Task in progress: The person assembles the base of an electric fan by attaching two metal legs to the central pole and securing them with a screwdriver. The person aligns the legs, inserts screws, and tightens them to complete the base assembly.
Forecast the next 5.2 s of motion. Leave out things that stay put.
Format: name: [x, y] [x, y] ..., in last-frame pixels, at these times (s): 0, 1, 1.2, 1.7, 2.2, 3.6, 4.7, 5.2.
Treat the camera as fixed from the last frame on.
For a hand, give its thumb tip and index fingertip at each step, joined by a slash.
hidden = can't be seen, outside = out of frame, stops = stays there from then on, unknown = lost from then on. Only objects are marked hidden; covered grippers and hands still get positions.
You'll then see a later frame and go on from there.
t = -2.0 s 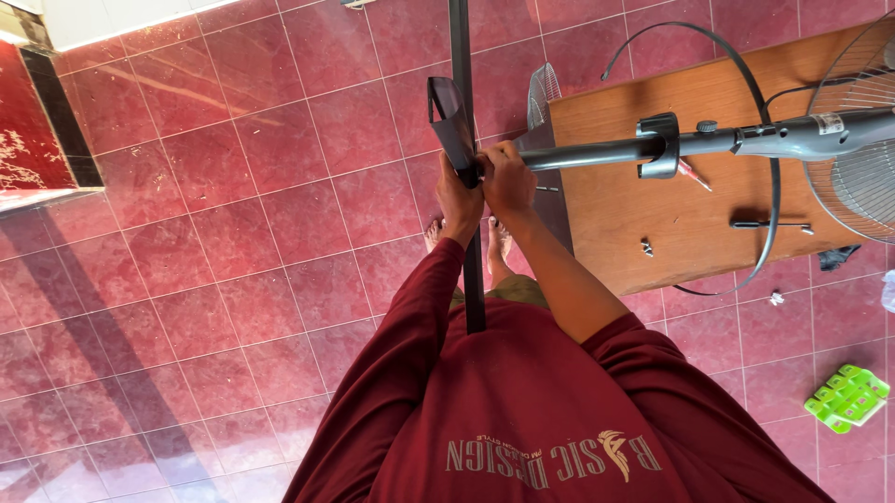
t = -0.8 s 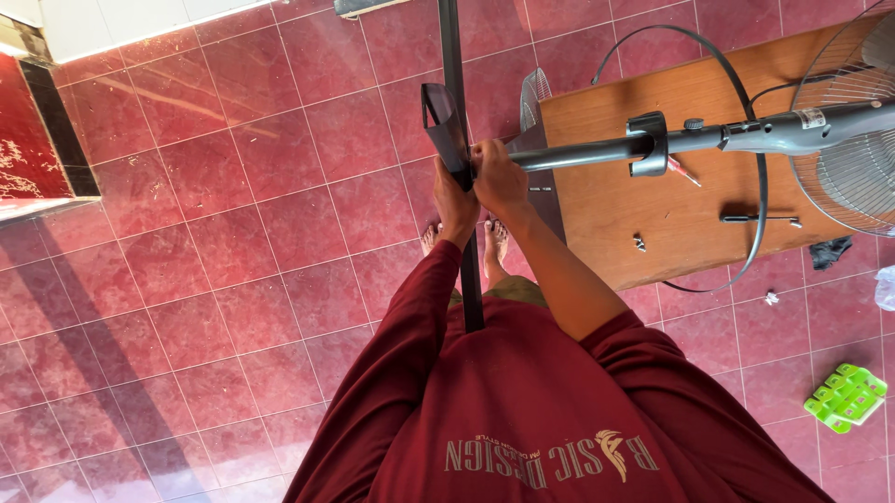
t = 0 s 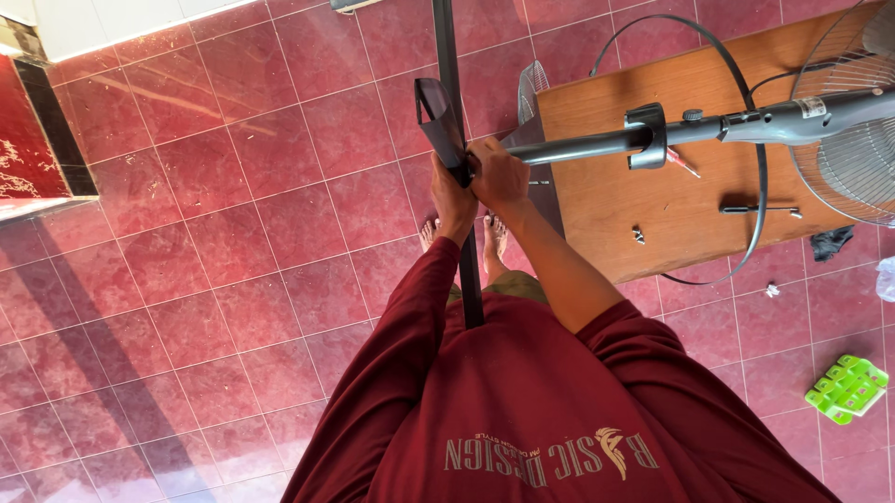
red-handled screwdriver: [681, 162] [681, 162] [681, 162] [681, 162] [681, 162] [628, 173] [512, 145] [513, 146]
left hand: [472, 165]/[449, 150] [472, 166]/[448, 146] [468, 168]/[447, 145] [472, 173]/[442, 145] [471, 168]/[445, 138] stops
right hand: [470, 159]/[470, 154] [470, 156]/[472, 151] [474, 162]/[470, 156] [505, 163]/[516, 148] [646, 160]/[655, 163] [600, 175]/[622, 170] [519, 140]/[516, 137] [519, 142]/[515, 140]

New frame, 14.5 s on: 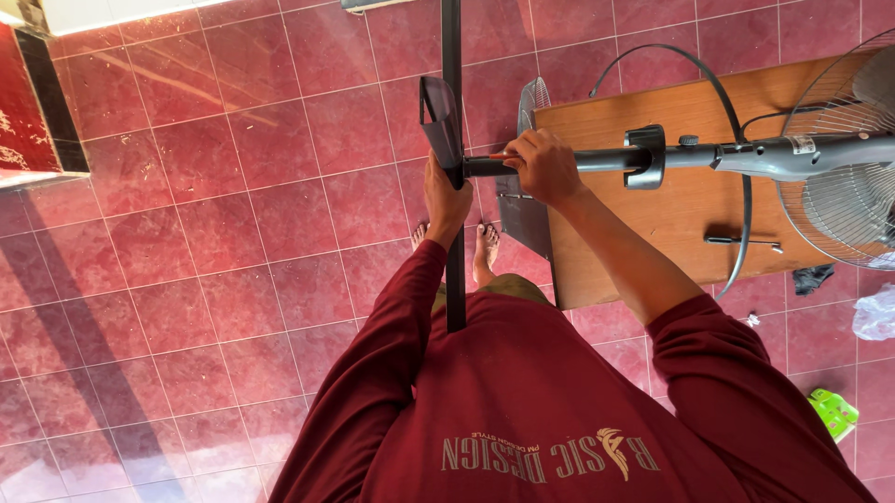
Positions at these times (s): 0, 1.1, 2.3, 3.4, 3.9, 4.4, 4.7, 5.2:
black metal cross-leg fan base: [453, 166] [452, 166] [451, 155] [449, 152] [453, 142] [452, 148] [454, 156] [458, 165]
red-handled screwdriver: [502, 155] [516, 156] [618, 247] [576, 165] [575, 156] [533, 199] [503, 176] [499, 151]
left hand: [460, 182]/[443, 144] [468, 177]/[443, 144] [462, 155]/[450, 142] [462, 169]/[447, 147] [469, 155]/[449, 130] [467, 158]/[447, 136] [470, 163]/[447, 142] [472, 171]/[451, 148]
right hand: [505, 160]/[510, 156] [515, 159]/[526, 152] [614, 248]/[623, 250] [551, 171]/[554, 170] [550, 157]/[551, 160] [508, 195]/[509, 195] [480, 179]/[476, 178] [470, 177]/[476, 174]

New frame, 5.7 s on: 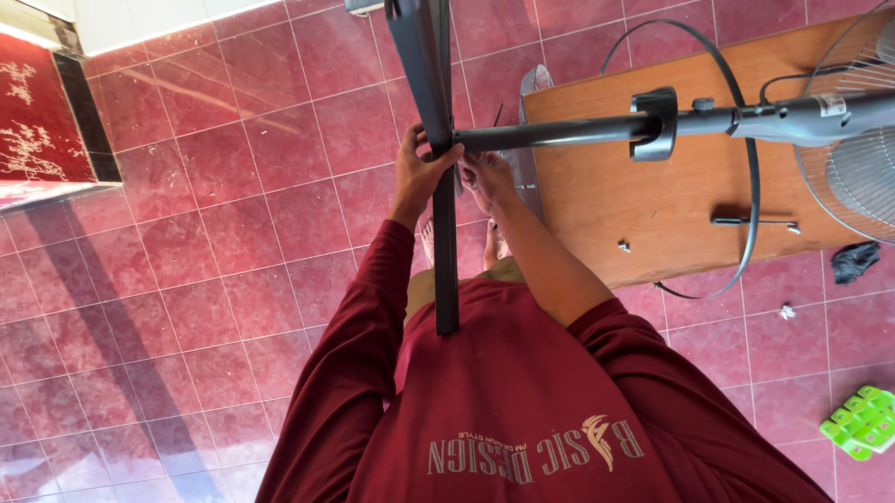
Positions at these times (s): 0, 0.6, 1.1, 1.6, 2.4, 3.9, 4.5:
red-handled screwdriver: [495, 126] [491, 128] [491, 133] [506, 166] hidden hidden [494, 156]
left hand: [458, 147]/[434, 123] [454, 146]/[432, 132] [461, 152]/[433, 137] [454, 151]/[434, 135] [450, 174]/[424, 140] [451, 167]/[449, 160] [443, 152]/[450, 150]
right hand: [461, 156]/[466, 155] [459, 161]/[464, 156] [458, 164]/[464, 160] [491, 162]/[487, 163] [496, 151]/[491, 149] stops

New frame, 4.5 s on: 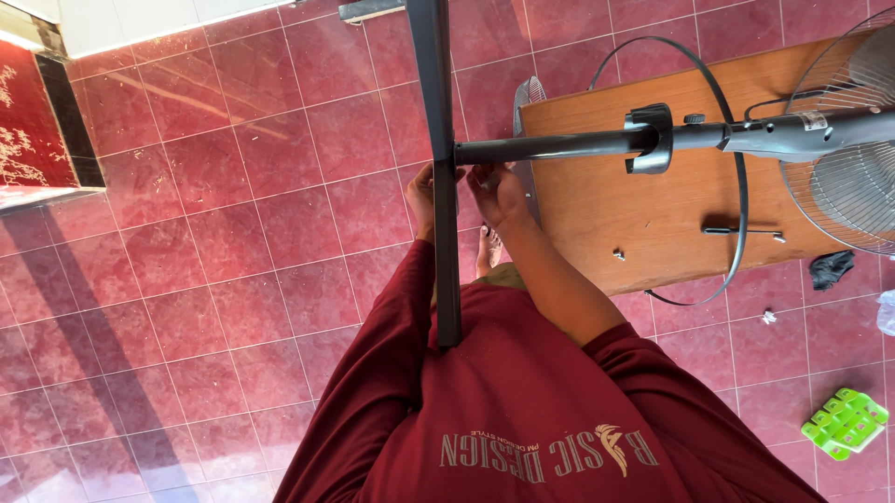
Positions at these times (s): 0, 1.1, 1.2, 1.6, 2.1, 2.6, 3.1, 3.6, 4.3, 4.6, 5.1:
red-handled screwdriver: [492, 168] [482, 136] [482, 136] [484, 138] hidden hidden hidden [506, 198] [505, 235] [511, 220] [479, 171]
left hand: [444, 163]/[451, 161] [446, 167]/[453, 170] [449, 170]/[452, 171] [446, 168]/[453, 169] [450, 184]/[448, 171] [454, 195]/[450, 188] [456, 197]/[451, 190] [456, 201]/[450, 188] [458, 203]/[454, 191] [459, 201]/[456, 190] [456, 200]/[457, 182]
right hand: [495, 160]/[489, 160] [461, 167]/[463, 169] [460, 168]/[464, 170] [463, 167]/[461, 165] [503, 154]/[499, 155] [499, 156]/[497, 156] [500, 158]/[497, 158] [489, 205]/[486, 210] [487, 241]/[485, 245] [490, 226]/[491, 228] [464, 180]/[470, 177]

